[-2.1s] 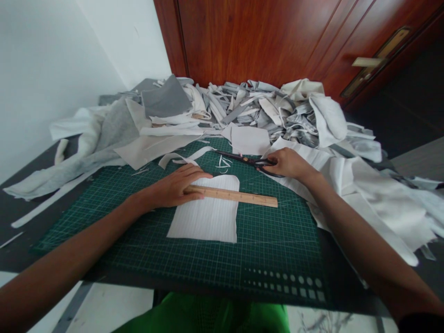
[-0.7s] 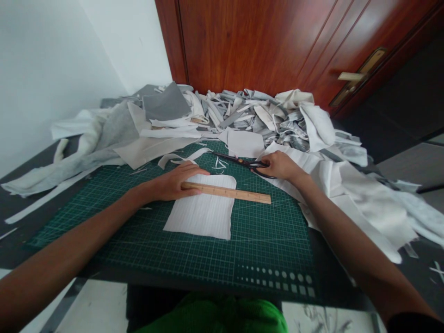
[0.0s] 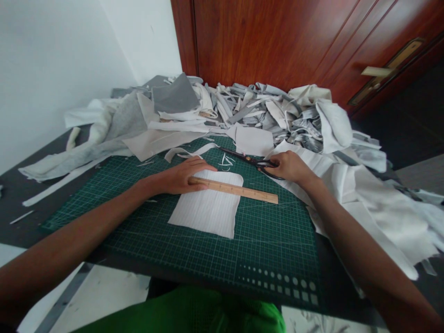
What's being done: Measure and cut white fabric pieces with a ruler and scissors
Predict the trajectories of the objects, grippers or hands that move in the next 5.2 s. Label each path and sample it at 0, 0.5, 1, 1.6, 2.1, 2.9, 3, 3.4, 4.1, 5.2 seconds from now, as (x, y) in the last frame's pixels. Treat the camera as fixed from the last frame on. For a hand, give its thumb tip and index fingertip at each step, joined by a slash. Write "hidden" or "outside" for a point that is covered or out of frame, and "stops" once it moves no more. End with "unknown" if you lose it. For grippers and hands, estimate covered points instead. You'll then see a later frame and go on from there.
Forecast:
black tailor scissors: (253, 161) (252, 160) (255, 160) (266, 161) (260, 153) (272, 161) stops
wooden ruler: (234, 190) (233, 189) (232, 188) (229, 191) (236, 198) (238, 199) (238, 199) (237, 200) (235, 199) (224, 196)
white ribbed fabric piece: (209, 204) (209, 204) (209, 204) (205, 206) (216, 215) stops
small pink tailor's chalk: hidden hidden hidden (246, 151) (246, 151) hidden hidden hidden (247, 156) (218, 180)
left hand: (207, 187)/(215, 174) (207, 187)/(215, 173) (205, 176)/(206, 174) (202, 179)/(210, 170) (208, 189)/(216, 167) (209, 199)/(217, 198) (208, 199)/(216, 198) (207, 199)/(216, 198) (203, 195)/(208, 190) (194, 195)/(188, 191)
right hand: (261, 167)/(275, 172) (262, 167)/(274, 171) (262, 167)/(275, 172) (278, 171)/(284, 168) (265, 160)/(266, 162) (240, 159)/(242, 156) (240, 161)/(241, 157) (238, 168)/(239, 164) (247, 160)/(246, 160) (220, 182)/(217, 183)

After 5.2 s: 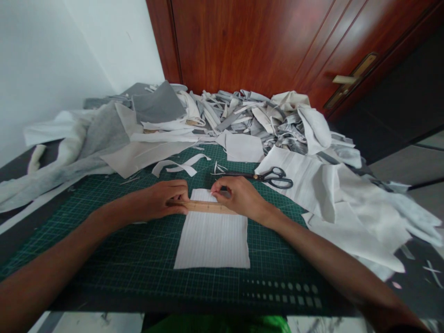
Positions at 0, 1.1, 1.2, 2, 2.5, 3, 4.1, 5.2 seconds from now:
small pink tailor's chalk: (214, 193) (221, 185) (221, 185) (213, 193) (195, 197) (192, 197) (206, 198) (222, 197)
right hand: (215, 194)/(212, 195) (221, 186)/(220, 187) (221, 186)/(220, 188) (212, 195)/(211, 195) (195, 199)/(192, 200) (192, 198)/(191, 202) (206, 198)/(204, 204) (223, 200)/(221, 204)

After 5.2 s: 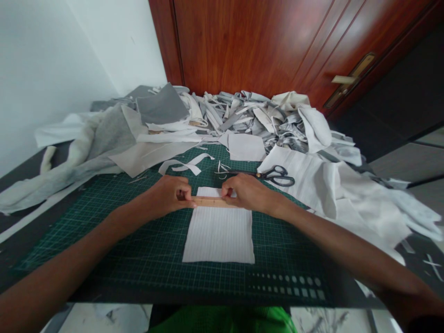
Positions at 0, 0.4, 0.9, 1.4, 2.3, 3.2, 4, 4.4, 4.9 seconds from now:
black tailor scissors: (263, 175) (263, 175) (263, 175) (263, 175) (263, 175) (262, 175) (275, 182) (296, 191) (276, 201)
small pink tailor's chalk: (226, 194) (232, 195) (241, 196) (249, 196) (257, 197) (270, 161) stops
left hand: (196, 205)/(187, 206) (195, 205)/(186, 206) (195, 205)/(186, 206) (196, 204)/(186, 206) (195, 204)/(185, 205) (194, 206)/(187, 206) (240, 196)/(233, 197) (237, 193)/(228, 194) (239, 190)/(232, 191)
right hand: (227, 197)/(226, 201) (232, 197)/(231, 202) (240, 199)/(238, 202) (247, 200)/(247, 204) (257, 200)/(255, 204) (275, 175)/(271, 172) (290, 188)/(292, 185) (304, 200)/(299, 189) (296, 207)/(292, 200)

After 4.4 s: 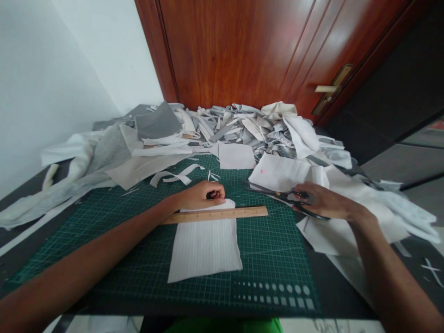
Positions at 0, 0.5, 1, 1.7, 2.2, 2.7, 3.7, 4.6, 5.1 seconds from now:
black tailor scissors: (286, 197) (267, 208) (255, 205) (254, 205) (255, 205) (255, 205) (256, 205) (253, 205) (246, 203)
left hand: (225, 202)/(216, 203) (226, 199)/(220, 200) (230, 198)/(224, 201) stops
right hand: (292, 206)/(289, 195) (286, 214)/(281, 206) (272, 209)/(272, 205) (269, 208)/(271, 202) (270, 207)/(274, 200) (270, 205)/(276, 200) (271, 202)/(278, 200) (269, 203)/(277, 201) (264, 200)/(267, 196)

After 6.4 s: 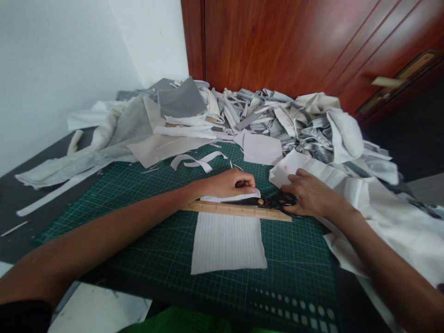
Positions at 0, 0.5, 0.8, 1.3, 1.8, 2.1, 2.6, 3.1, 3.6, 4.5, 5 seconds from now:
white ribbed fabric piece: (229, 234) (230, 234) (229, 235) (229, 235) (244, 231) stops
narrow white fabric strip: hidden hidden hidden hidden hidden (255, 195) (248, 195) (247, 195) (246, 194) (245, 191) (245, 190)
left hand: (258, 194)/(249, 196) (259, 193)/(249, 195) (258, 193)/(249, 195) (260, 194)/(252, 196) (273, 191)/(267, 195) (253, 190)/(247, 193) (247, 191)/(236, 192) (247, 191)/(236, 192) (248, 191)/(237, 192) (250, 186)/(241, 189) (250, 185)/(241, 188)

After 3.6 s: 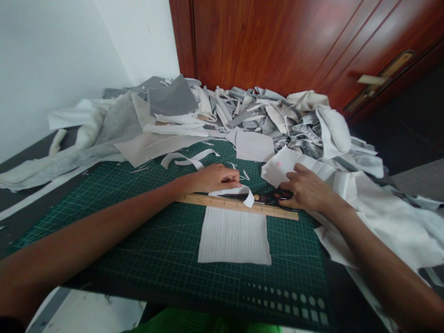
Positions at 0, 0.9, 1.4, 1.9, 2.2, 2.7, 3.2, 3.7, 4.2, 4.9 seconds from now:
black tailor scissors: (258, 197) (251, 197) (251, 196) (252, 196) (252, 196) (254, 196) (268, 180) (290, 160) (285, 160) (285, 165)
wooden ruler: (239, 205) (239, 205) (239, 205) (239, 205) (239, 205) (239, 205) (239, 205) (239, 205) (239, 205) (231, 200)
narrow white fabric strip: (237, 191) (236, 188) (236, 186) (237, 186) (237, 185) (232, 163) (233, 172) (196, 146) (194, 155) (194, 155)
left hand: (240, 188)/(229, 189) (242, 183)/(233, 187) (241, 182)/(233, 185) (241, 181)/(234, 185) (240, 180)/(234, 184) (234, 157)/(227, 165) (234, 165)/(225, 175) (186, 143)/(181, 147) unknown
right hand: (277, 199)/(287, 197) (268, 200)/(277, 197) (268, 200)/(279, 197) (268, 198)/(280, 196) (268, 198)/(280, 197) (271, 194)/(280, 193) (277, 184)/(282, 185) (283, 171)/(286, 178) (282, 171)/(284, 177) (281, 171)/(288, 177)

